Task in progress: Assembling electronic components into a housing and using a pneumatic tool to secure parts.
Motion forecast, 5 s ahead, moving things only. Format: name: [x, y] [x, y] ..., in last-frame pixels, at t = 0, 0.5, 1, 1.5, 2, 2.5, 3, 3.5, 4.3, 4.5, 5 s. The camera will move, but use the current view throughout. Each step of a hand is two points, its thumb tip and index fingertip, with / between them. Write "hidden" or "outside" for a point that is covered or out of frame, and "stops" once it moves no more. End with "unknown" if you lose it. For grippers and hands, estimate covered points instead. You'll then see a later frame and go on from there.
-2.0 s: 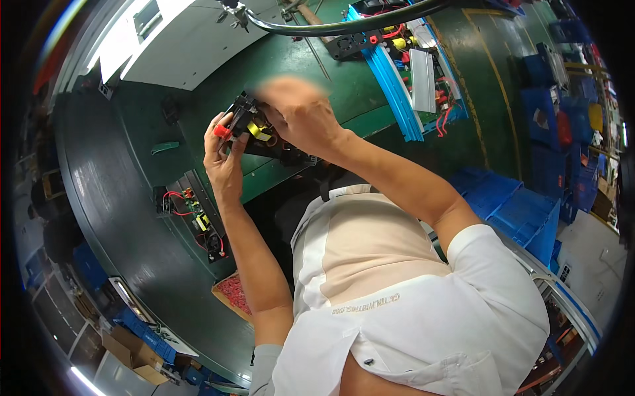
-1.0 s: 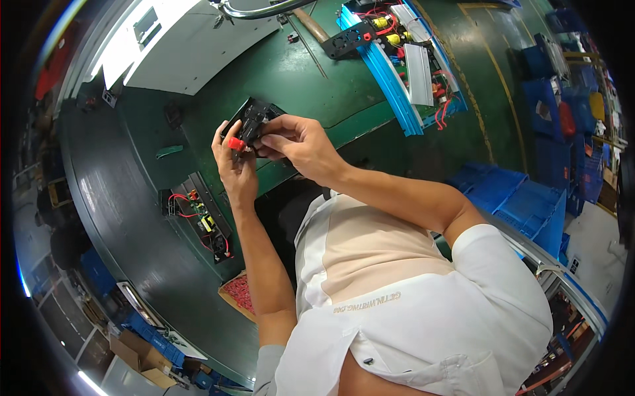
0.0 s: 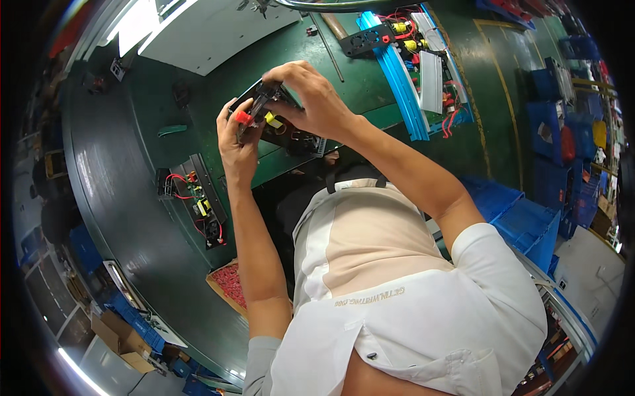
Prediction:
black inverter housing with circuit board and end panels: [275, 121] [262, 97] [282, 117] [283, 131] [283, 130] [286, 144] [285, 141] [289, 139] [287, 140] [281, 130] [264, 108]
left hand: [260, 122]/[251, 101] [243, 96]/[236, 74] [265, 124]/[255, 96] [275, 141]/[244, 107] [271, 144]/[247, 111] [264, 127]/[255, 113] [265, 124]/[263, 117] [271, 116]/[270, 116] [272, 118]/[266, 115] [253, 107]/[252, 102] [230, 111]/[225, 108]
right hand: [269, 109]/[268, 84] [235, 253]/[250, 280] [299, 94]/[291, 68] [306, 139]/[264, 115] [306, 136]/[258, 121] [311, 148]/[268, 125] [310, 146]/[263, 113] [312, 142]/[266, 108] [306, 143]/[270, 109] [296, 131]/[261, 97] [229, 87]/[238, 73]

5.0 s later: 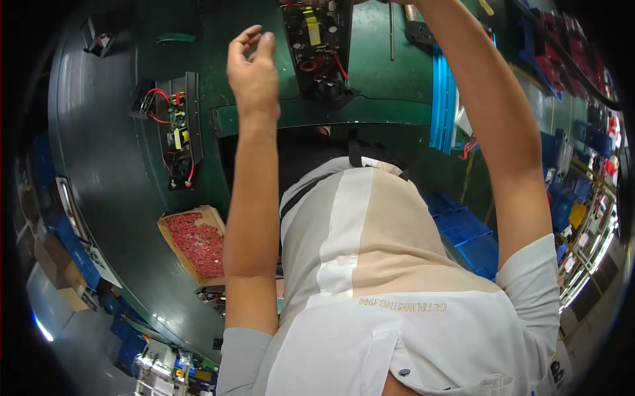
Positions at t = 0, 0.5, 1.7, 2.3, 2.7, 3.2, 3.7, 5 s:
black inverter housing with circuit board and end panels: [317, 45] [303, 42] [304, 48] [303, 45] [305, 32] [302, 30] [321, 60] [324, 86]
left hand: [269, 32]/[261, 27] [359, 18]/[355, 12] outside/[350, 2] outside/[349, 5] [345, 18]/[342, 18] [345, 24]/[346, 24] [314, 138]/[317, 136] [309, 57]/[306, 59]
right hand: [297, 0]/outside outside outside outside [323, 22]/outside [319, 23]/outside [339, 70]/[315, 17] [347, 106]/[327, 39]

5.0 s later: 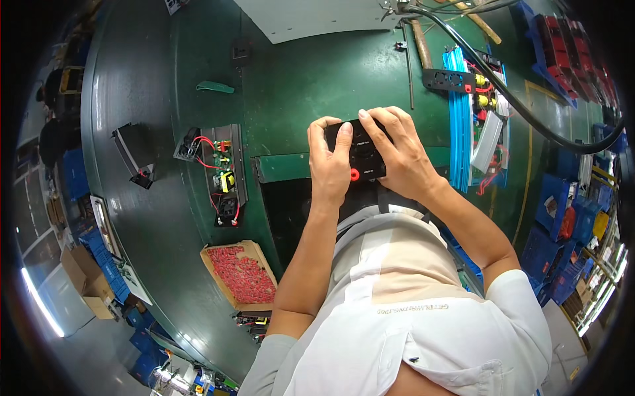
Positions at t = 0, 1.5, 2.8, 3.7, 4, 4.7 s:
black inverter housing with circuit board and end panels: [358, 151] [360, 141] [363, 142] [367, 141] [367, 136] [358, 138]
pneumatic screwdriver with hose: [397, 8] [397, 8] [397, 8] [397, 8] outside [434, 49]
left hand: [344, 126]/[341, 124] [351, 118]/[342, 115] [361, 126]/[341, 117] [366, 123]/[345, 117] [366, 120]/[346, 114] [354, 119]/[336, 115]
right hand: [378, 166]/[360, 114] [367, 156]/[385, 97] [370, 151]/[389, 103] [382, 21]/outside unknown

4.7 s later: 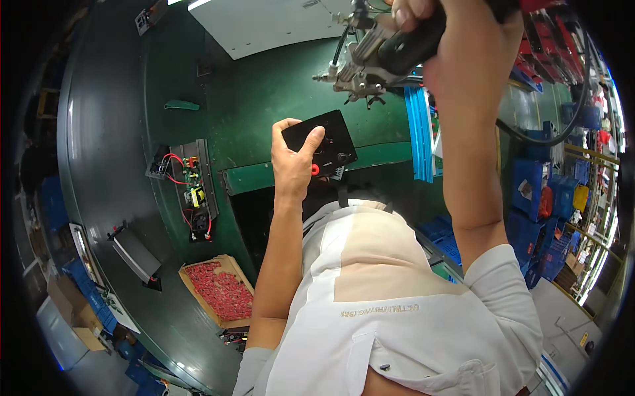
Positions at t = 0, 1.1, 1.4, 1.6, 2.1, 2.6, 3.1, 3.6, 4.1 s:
pneumatic screwdriver with hose: [397, 51] [363, 22] [371, 12] [371, 12] [371, 12] [371, 12] [366, 12] [409, 11] [414, 66]
right hand: outside outside [354, 170]/[356, 94] [345, 177]/[344, 109] [343, 174]/[345, 109] [347, 173]/[348, 111] outside unknown

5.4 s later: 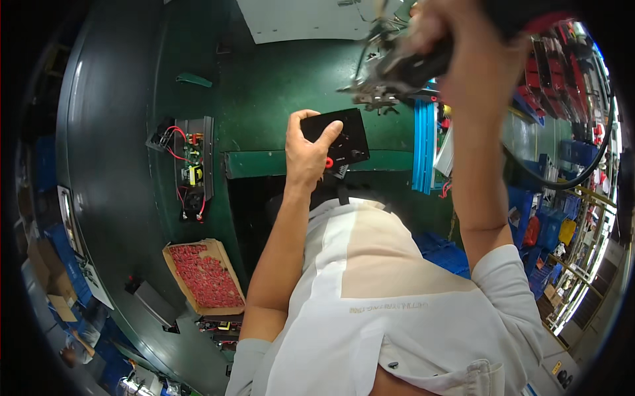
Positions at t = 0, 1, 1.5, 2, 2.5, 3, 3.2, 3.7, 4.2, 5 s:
black inverter housing with circuit board and end panels: [339, 141] [349, 137] [346, 137] [343, 138] [318, 112] [329, 169] [329, 167] [335, 158] [339, 142] [341, 141]
pneumatic screwdriver with hose: [412, 65] [337, 70] [306, 92] [406, 14] [415, 21] stops
left hand: [342, 123]/[324, 120] [348, 119]/[319, 112] [350, 123]/[284, 102] [307, 160]/[296, 111] [302, 116]/[294, 113] [311, 144]/[330, 151] [303, 156]/[327, 159] [336, 193]/[314, 143] [338, 170]/[317, 124] [341, 176]/[296, 111]

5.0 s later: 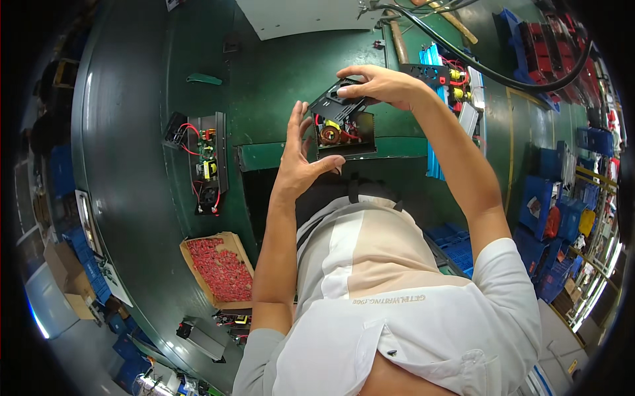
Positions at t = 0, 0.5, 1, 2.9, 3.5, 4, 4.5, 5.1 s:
left hand: [345, 160]/[298, 104] [329, 144]/[318, 111] [345, 170]/[318, 115] [349, 160]/[316, 109] [351, 164]/[312, 105] [348, 159]/[314, 105] [351, 160]/[314, 107] [349, 159]/[314, 101]
right hand: [337, 93]/[337, 80] [341, 92]/[322, 78] [327, 111]/[308, 91] [346, 111]/[340, 95] [342, 109]/[329, 95] [342, 111]/[319, 93] [331, 119]/[323, 94] [334, 99]/[340, 98]

